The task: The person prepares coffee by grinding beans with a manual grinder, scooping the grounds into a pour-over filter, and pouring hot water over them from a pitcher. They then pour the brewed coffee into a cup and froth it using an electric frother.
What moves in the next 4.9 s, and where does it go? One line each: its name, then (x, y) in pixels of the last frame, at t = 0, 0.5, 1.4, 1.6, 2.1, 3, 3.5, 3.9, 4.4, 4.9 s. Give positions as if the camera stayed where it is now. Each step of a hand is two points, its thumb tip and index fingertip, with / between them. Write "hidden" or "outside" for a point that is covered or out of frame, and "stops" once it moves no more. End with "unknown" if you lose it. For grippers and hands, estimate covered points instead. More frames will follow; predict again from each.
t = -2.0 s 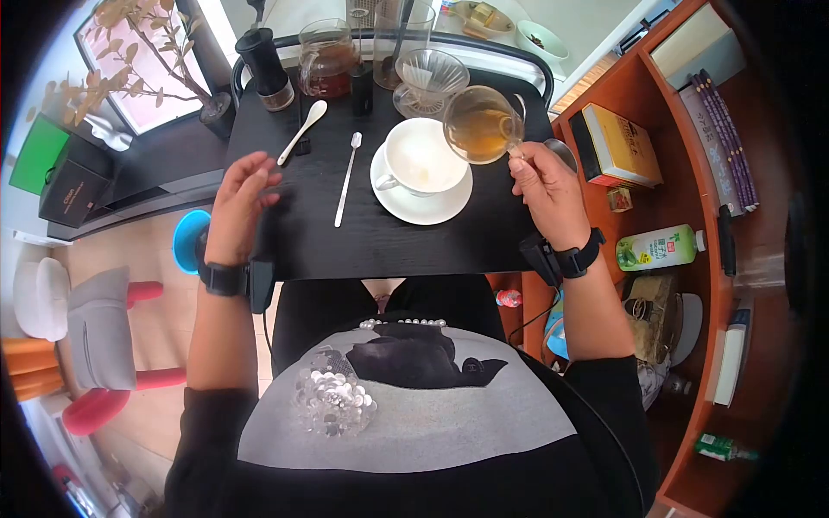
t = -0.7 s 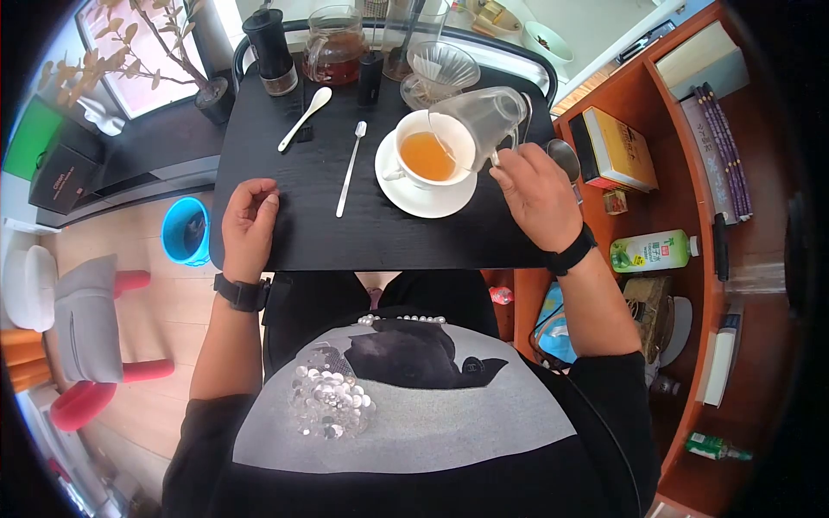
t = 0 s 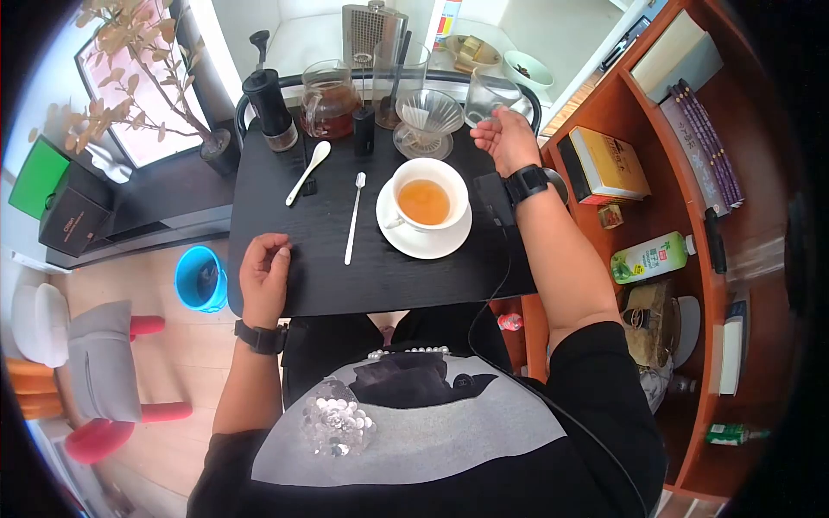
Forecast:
clear glass mug: (491, 97) (481, 112) stops
black electric frother: (364, 131) (364, 131) (362, 127) (360, 111) (454, 225) (470, 178) (472, 174) (477, 165) (471, 169) (467, 171)
left hand: (283, 250)/(284, 240) (288, 245)/(288, 234) (363, 112)/(353, 100) (347, 96)/(344, 92) (408, 228)/(414, 208) (359, 263)/(356, 249) (358, 232)/(348, 212) (392, 241)/(386, 223) stops
right hand: (503, 107)/(492, 113) (487, 122)/(478, 128) (531, 200)/(523, 184) (520, 211)/(515, 186) (476, 239)/(473, 207) (472, 186)/(474, 150) (465, 180)/(475, 150) (469, 167)/(481, 135) (463, 172)/(475, 140) (463, 173)/(473, 143)

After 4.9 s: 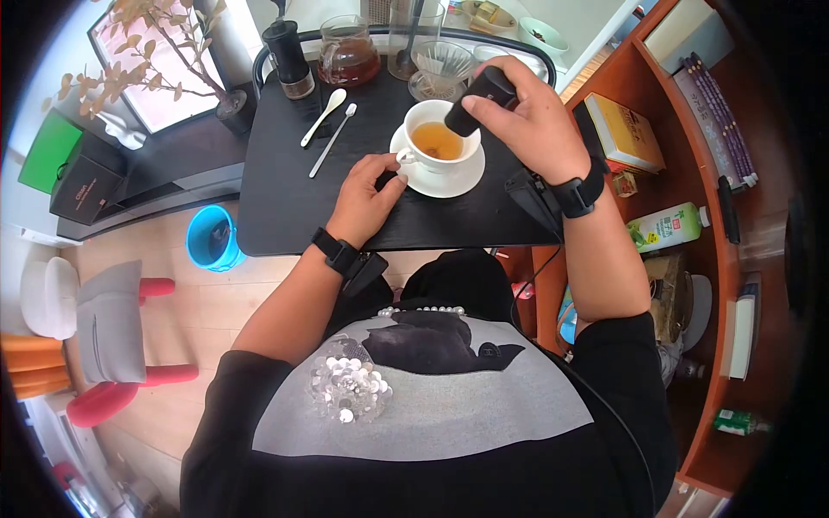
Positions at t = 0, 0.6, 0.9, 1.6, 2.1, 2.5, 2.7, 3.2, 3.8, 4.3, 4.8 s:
black electric frother: (478, 101) (477, 88) (482, 101) (484, 92) (499, 89) (553, 132) (564, 146) (517, 170) (411, 48) (379, 53) (381, 56)
right hand: (474, 99)/(483, 75) (473, 92)/(482, 68) (476, 100)/(484, 74) (476, 93)/(488, 69) (491, 92)/(503, 69) (565, 126)/(570, 116) (576, 144)/(580, 136) (538, 179)/(540, 169) (532, 174)/(537, 151) (587, 200)/(592, 187) (572, 184)/(581, 171)

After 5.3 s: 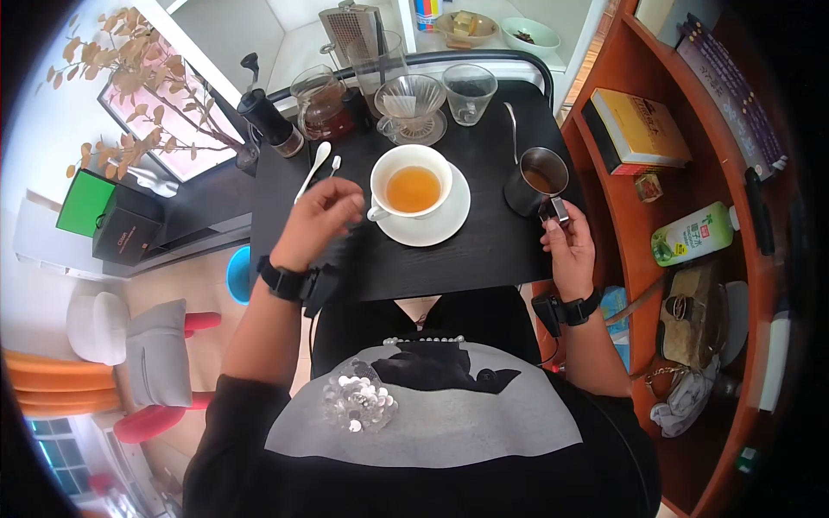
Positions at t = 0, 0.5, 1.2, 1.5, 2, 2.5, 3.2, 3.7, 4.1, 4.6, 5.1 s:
white teacup: (411, 183) (413, 181) (492, 147) (502, 144) (516, 141) (531, 144) (521, 146) (409, 179) (417, 184) (432, 182) (449, 177)
white saucer: (422, 206) (422, 206) (422, 206) (422, 206) (422, 206) (422, 206) (422, 206) (422, 206) (422, 206) (440, 203) (451, 193)
metal gooseneck pitcher: (536, 181) (523, 184) (523, 184) (523, 184) (523, 184) (523, 184) (523, 184) (523, 183) (525, 181) (536, 160) (529, 157)
left hand: (357, 197)/(360, 193) (374, 206)/(381, 208) (447, 142)/(447, 151) (468, 139)/(462, 147) (494, 133)/(482, 134) (516, 143)/(508, 130) (497, 152)/(487, 147) (369, 202)/(375, 210) (381, 207)/(385, 210) (404, 220)/(398, 205) (282, 131)/(243, 129)
right hand: (550, 222)/(557, 201) (575, 223)/(574, 205) (575, 224)/(569, 210) (574, 226)/(568, 212) (572, 228)/(567, 213) (572, 228)/(566, 215) (569, 227)/(564, 213) (553, 224)/(549, 208) (552, 216)/(544, 215) (567, 192)/(558, 191) (580, 202)/(573, 190)

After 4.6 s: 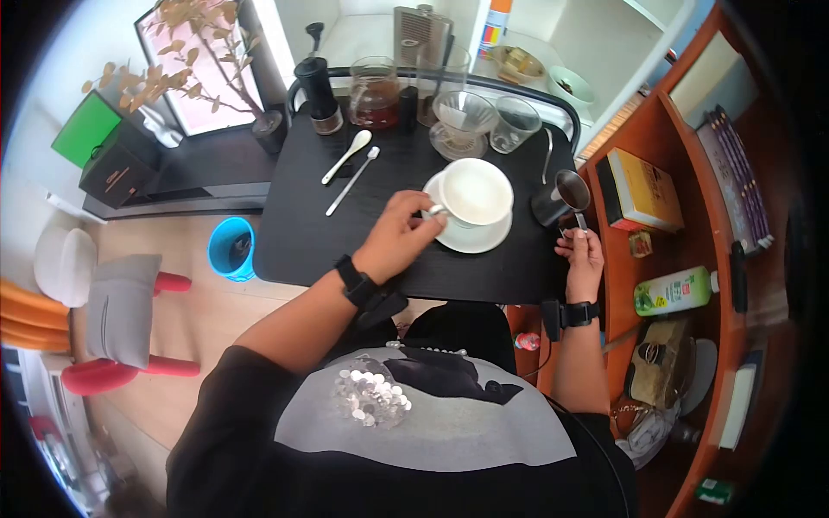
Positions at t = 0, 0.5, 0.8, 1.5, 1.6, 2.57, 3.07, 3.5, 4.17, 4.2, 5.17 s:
black manual coffee grinder: (317, 88) (315, 85) (318, 81) (269, 148) (264, 157) (307, 207) (301, 204) stops
glass coffee grounds jar: (328, 122) (332, 122) (331, 121) (293, 184) (292, 194) (332, 244) (331, 240) hidden hidden hidden hidden
left hand: (441, 223)/(435, 208) (334, 106)/(292, 92) (337, 89)/(315, 81) (287, 156)/(274, 138) (282, 166)/(271, 147) (323, 241)/(328, 200) (326, 232)/(323, 192) (334, 226)/(329, 200) (326, 229)/(320, 190) stops
right hand: (580, 232)/(571, 230) (589, 243)/(583, 232) (587, 242)/(580, 235) (450, 267)/(448, 229) (378, 276)/(370, 234) (354, 124)/(360, 83) (387, 242)/(377, 214) (216, 244)/(213, 226) (354, 312)/(342, 274) (340, 323)/(325, 286) (372, 271)/(364, 241)

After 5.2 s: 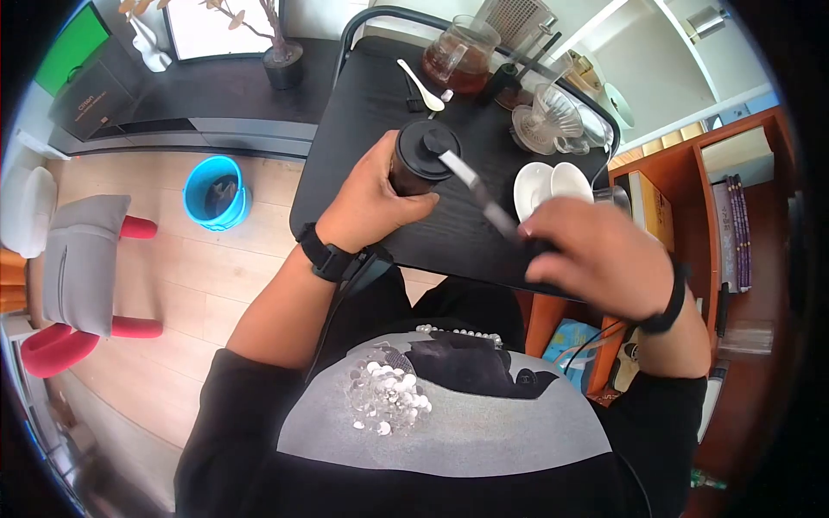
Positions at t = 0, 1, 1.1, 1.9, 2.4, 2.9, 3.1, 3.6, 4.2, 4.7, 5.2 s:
black manual coffee grinder: (422, 158) (417, 157) (419, 155) (419, 157) (426, 151) (419, 156) (418, 155) (414, 149) (358, 52) (376, 31) (401, 57)
glass coffee grounds jar: hidden hidden hidden hidden hidden hidden hidden hidden (370, 100) (384, 74) (420, 127)
left hand: (434, 196)/(427, 147) (427, 194)/(421, 148) (423, 194)/(417, 146) (434, 194)/(422, 147) (433, 199)/(425, 145) (433, 192)/(419, 145) (435, 194)/(421, 145) (428, 189)/(407, 138) (387, 66)/(360, 48) (402, 42)/(375, 31) (426, 69)/(417, 55)
right hand: (541, 270)/(533, 235) (542, 205)/(543, 175) (530, 290)/(521, 249) (508, 102)/(506, 86) (326, 297)/(314, 269) (431, 54)/(435, 39) (482, 76)/(482, 58) (505, 185)/(512, 137) (549, 285)/(541, 279) (549, 279)/(542, 278) (527, 284)/(525, 268)

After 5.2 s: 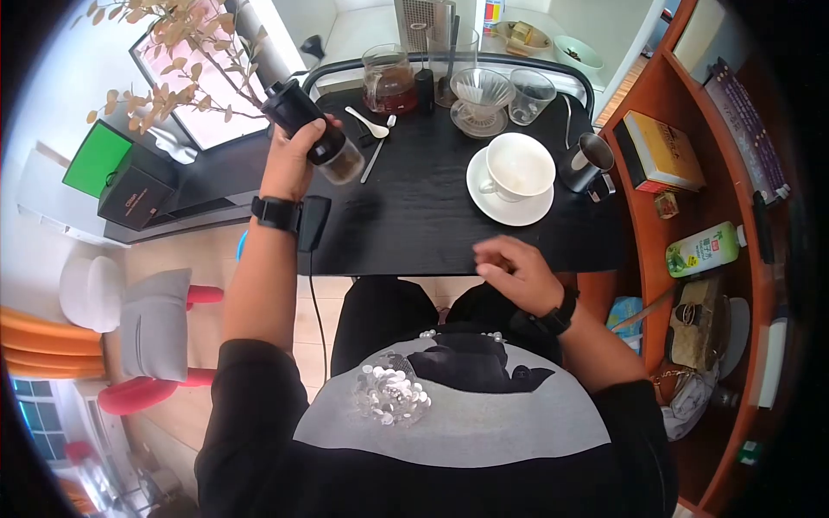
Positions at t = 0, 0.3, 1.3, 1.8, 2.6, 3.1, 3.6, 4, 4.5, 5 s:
black manual coffee grinder: (302, 120) (344, 172) (370, 191) (367, 186) (360, 166) (344, 170) (308, 121) (321, 121) (332, 127) (327, 135)
glass coffee grounds jar: (341, 163) (397, 227) (400, 243) (395, 237) (393, 225) (392, 219) (404, 196) stops
left hand: (319, 121)/(319, 111) (366, 189)/(373, 153) (374, 199)/(380, 168) (388, 211)/(369, 154) (362, 181)/(378, 141) (349, 143)/(340, 135) (307, 94)/(297, 98) (314, 100)/(313, 107) (321, 105)/(303, 116) (323, 114)/(297, 112)
right hand: (486, 267)/(483, 251) (390, 255)/(381, 202) (386, 267)/(385, 211) (380, 266)/(380, 209) (385, 262)/(373, 208) (379, 248)/(386, 195) (392, 227)/(403, 177) (395, 226)/(405, 178) (395, 225)/(402, 177) (399, 223)/(407, 170)

